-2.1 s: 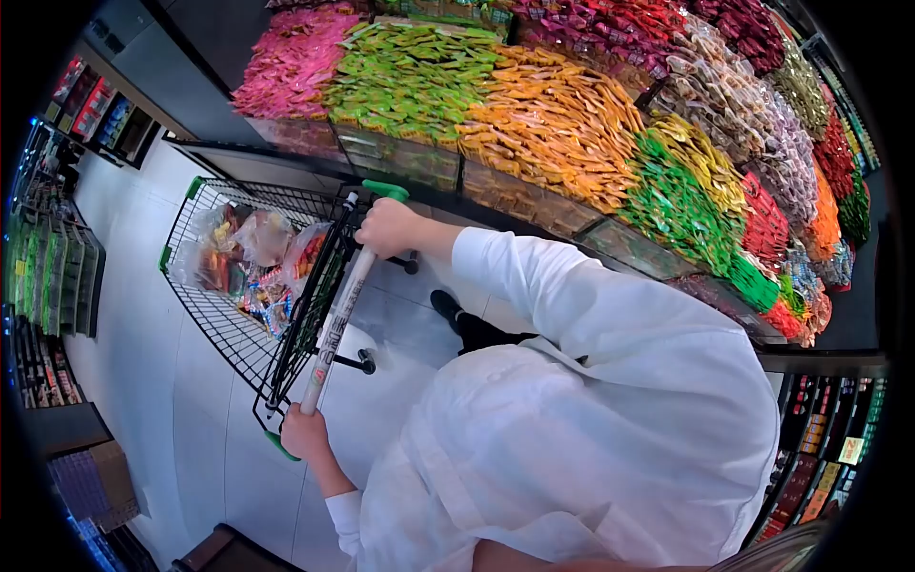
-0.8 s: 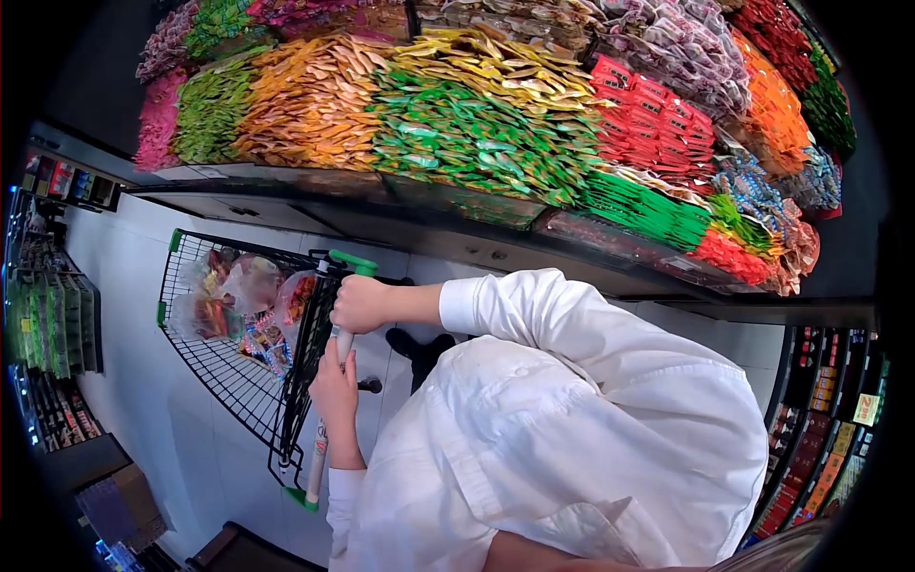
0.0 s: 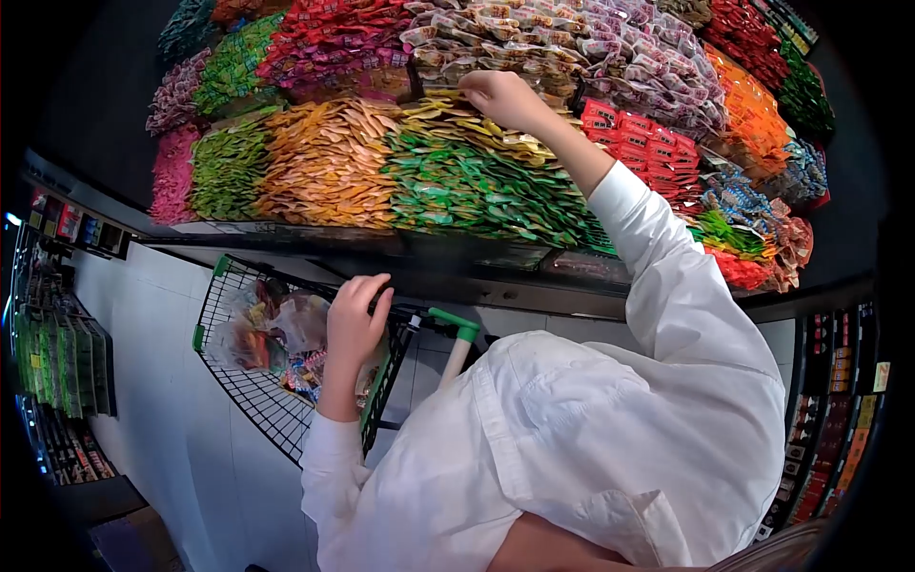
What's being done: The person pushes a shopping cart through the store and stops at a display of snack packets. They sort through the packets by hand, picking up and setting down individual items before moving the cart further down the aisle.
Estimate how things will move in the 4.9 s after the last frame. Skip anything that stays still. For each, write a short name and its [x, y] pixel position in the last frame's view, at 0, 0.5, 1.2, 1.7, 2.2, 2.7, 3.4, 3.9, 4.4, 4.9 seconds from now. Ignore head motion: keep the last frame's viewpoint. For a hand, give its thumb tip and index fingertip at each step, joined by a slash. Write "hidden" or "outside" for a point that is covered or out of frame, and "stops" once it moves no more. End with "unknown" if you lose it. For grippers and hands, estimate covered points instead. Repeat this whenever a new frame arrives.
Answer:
yellow snack packet: hidden hidden hidden hidden hidden hidden hidden [509, 105] [548, 81] [563, 79]
left hand: [388, 292]/[386, 278] [425, 109]/[424, 89] [450, 99]/[447, 82] [448, 93]/[450, 91] [454, 94]/[459, 95] [461, 89]/[466, 95] [472, 99]/[472, 97] [482, 107]/[497, 92] [491, 122]/[495, 97] [495, 115]/[489, 103]
right hand: [466, 94]/[461, 86] [455, 97]/[454, 90] [465, 90]/[455, 86] [476, 89]/[461, 68] [477, 115]/[460, 99] [461, 117]/[459, 105] [521, 85]/[520, 82] [521, 110]/[519, 104] [568, 77]/[561, 66] [587, 72]/[578, 73]

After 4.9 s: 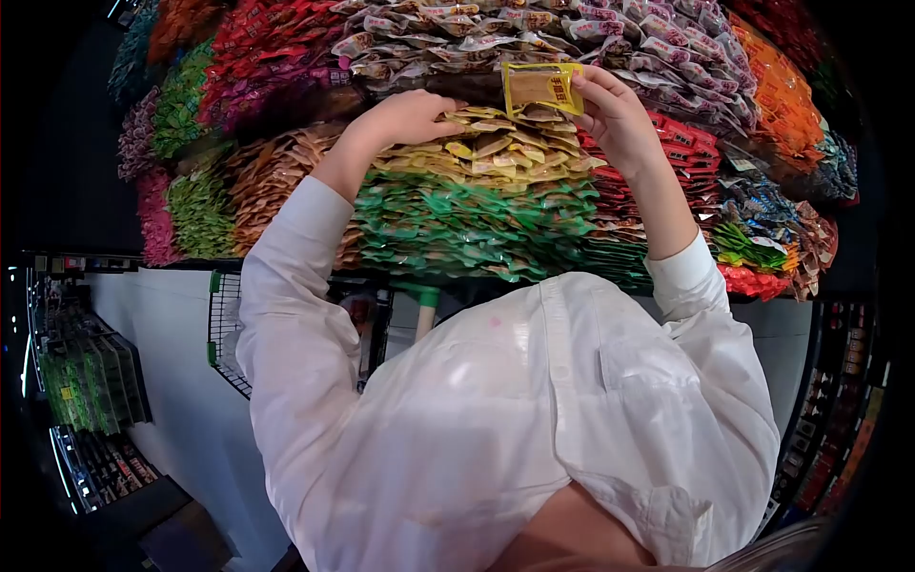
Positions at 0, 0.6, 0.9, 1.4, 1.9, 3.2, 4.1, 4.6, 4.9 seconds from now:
yellow snack packet: [542, 87] [473, 140] [468, 139] hidden hidden hidden hidden hidden hidden
yellow snack packet: hidden hidden hidden hidden [522, 124] [382, 144] hidden hidden hidden
left hand: [462, 133]/[456, 111] [460, 128]/[462, 108] [451, 130]/[464, 106] [443, 139]/[479, 104] [504, 127]/[500, 118] [394, 124]/[404, 96] [383, 115]/[402, 108] [396, 123]/[400, 103] [418, 128]/[414, 97]
right hand: [575, 76]/[563, 75] [489, 168]/[478, 149] [483, 171]/[474, 149] [474, 182]/[477, 149] [526, 135]/[519, 107] [411, 144]/[392, 133] [389, 170]/[385, 150] [398, 178]/[392, 143] [484, 95]/[485, 79]

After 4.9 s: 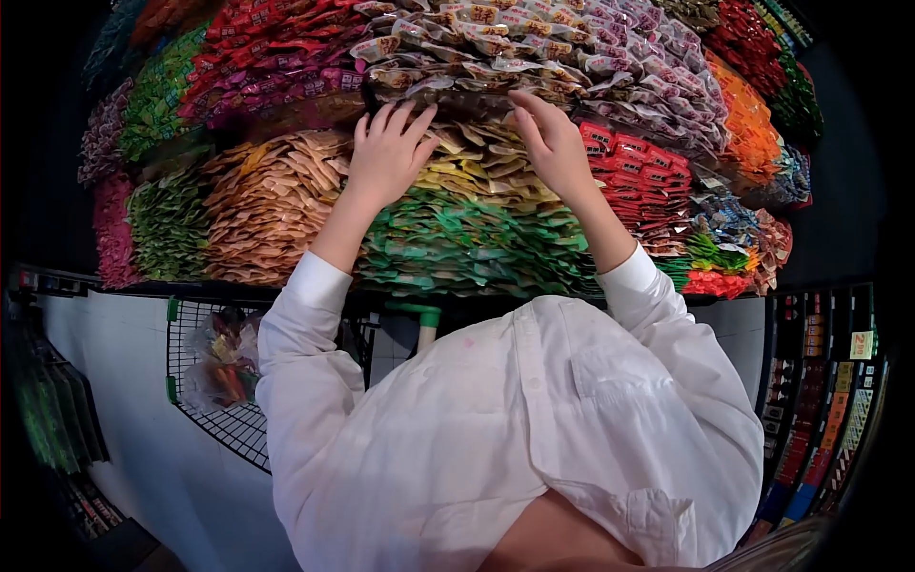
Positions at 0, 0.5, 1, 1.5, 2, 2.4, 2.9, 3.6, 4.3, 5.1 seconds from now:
left hand: [435, 142]/[431, 110] [439, 136]/[434, 110] [525, 132]/[511, 128] [509, 138]/[502, 125] [428, 129]/[424, 122] [435, 133]/[428, 108] [468, 163]/[459, 133] [464, 140]/[454, 131] [376, 108]/[380, 121] [401, 104]/[392, 121]
right hand: [516, 115]/[513, 100] [553, 123]/[540, 112] [568, 119]/[551, 115] [521, 145]/[515, 138] [512, 142]/[511, 130] [511, 130]/[508, 115] [474, 139]/[464, 118] [474, 123]/[464, 115] [438, 114]/[417, 96] [408, 129]/[424, 135]

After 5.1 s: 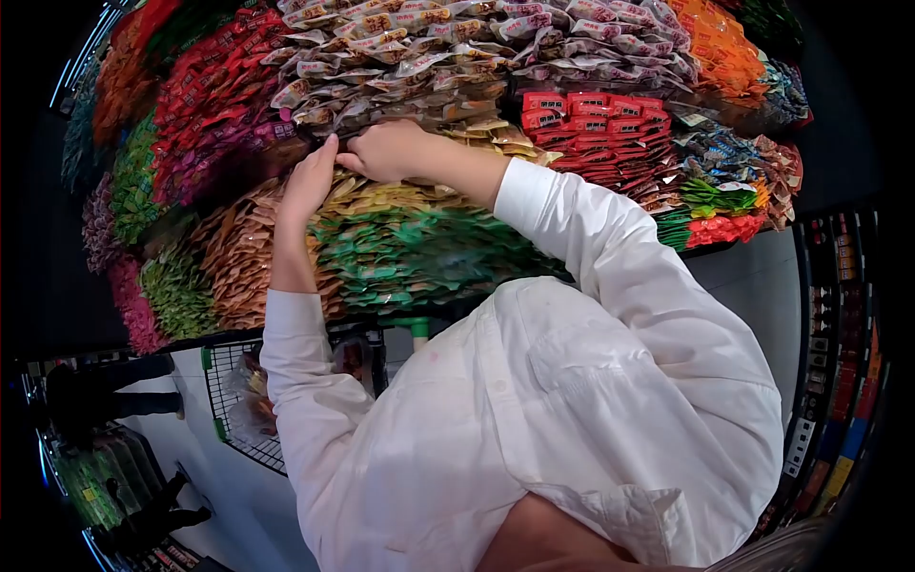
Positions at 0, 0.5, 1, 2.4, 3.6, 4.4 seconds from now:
yellow snack packet: hidden hidden [485, 111] [517, 123] hidden hidden
left hand: [333, 137]/[337, 151] [390, 143]/[381, 137] [434, 151]/[431, 112] [501, 122]/[510, 112] [508, 170]/[496, 122] [404, 179]/[388, 130]
right hand: [341, 161]/[365, 158] [475, 129]/[470, 111] [493, 101]/[481, 94] [542, 158]/[526, 140] [532, 132]/[522, 109] [485, 180]/[484, 134]

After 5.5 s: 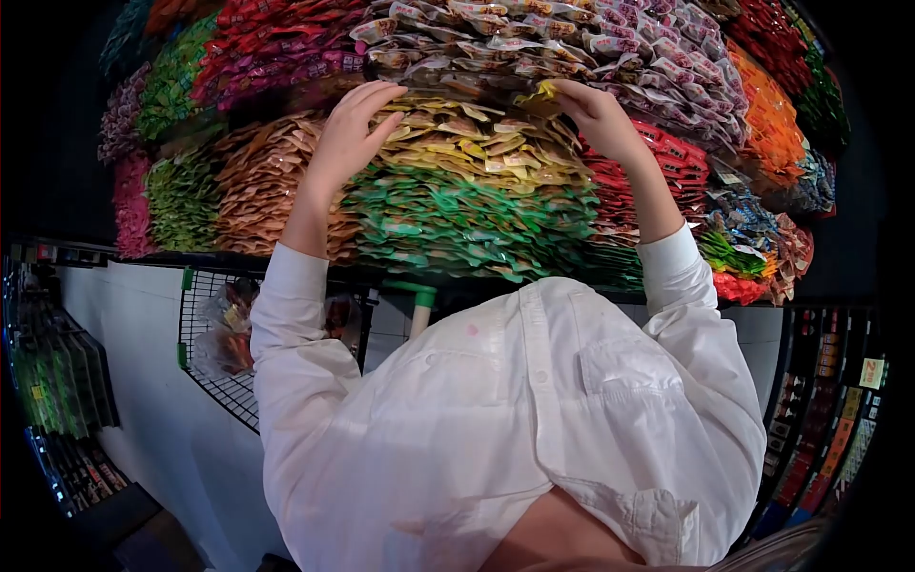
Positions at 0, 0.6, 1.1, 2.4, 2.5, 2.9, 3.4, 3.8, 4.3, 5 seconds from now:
yellow snack packet: [538, 99] [472, 130] [437, 121] hidden hidden hidden hidden hidden hidden hidden
yellow snack packet: hidden hidden hidden hidden hidden [546, 124] [525, 116] [532, 111] [539, 112] [548, 101]
left hand: [401, 114]/[400, 87] [440, 126]/[456, 94] [445, 116]/[461, 95] [502, 132]/[495, 98] [519, 138]/[510, 100] [525, 148]/[511, 116] [535, 150]/[507, 113] [536, 150]/[517, 104] [541, 158]/[512, 117] [554, 155]/[521, 129]
right hand: [554, 102]/[545, 84] [503, 142]/[483, 116] [447, 153]/[435, 134] [538, 126]/[541, 115] [536, 130]/[537, 115] [558, 127]/[541, 118] [542, 127]/[532, 103] [542, 115]/[537, 101] [550, 118]/[543, 104] [556, 111]/[551, 92]

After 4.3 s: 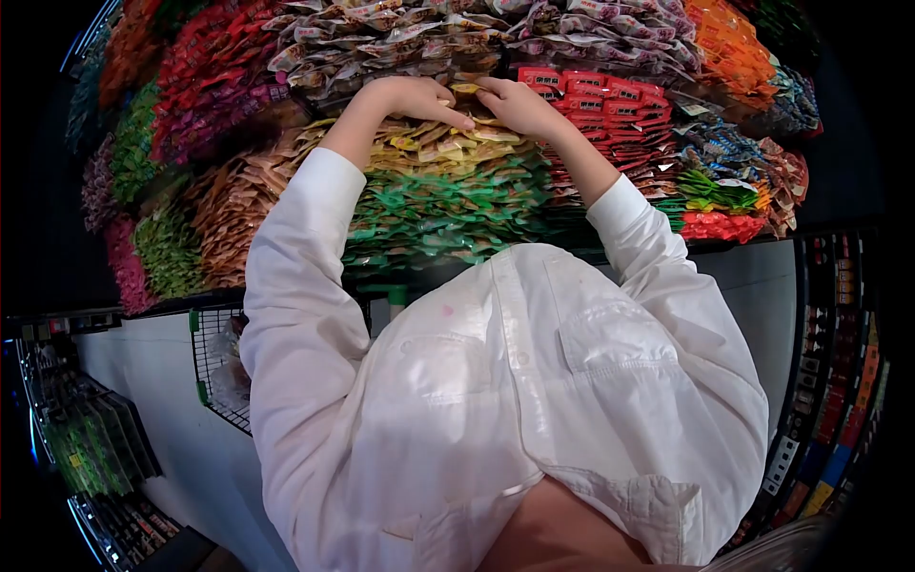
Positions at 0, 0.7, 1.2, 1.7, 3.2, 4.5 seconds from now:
left hand: [472, 134]/[445, 100] [488, 128]/[452, 110] [494, 147]/[466, 108] [467, 128]/[436, 79] [454, 119]/[442, 102] [356, 119]/[374, 102]
right hand: [476, 91]/[471, 79] [484, 82]/[477, 65] [491, 106]/[478, 95] [494, 101]/[482, 88] [463, 113]/[465, 110] [405, 97]/[400, 88]

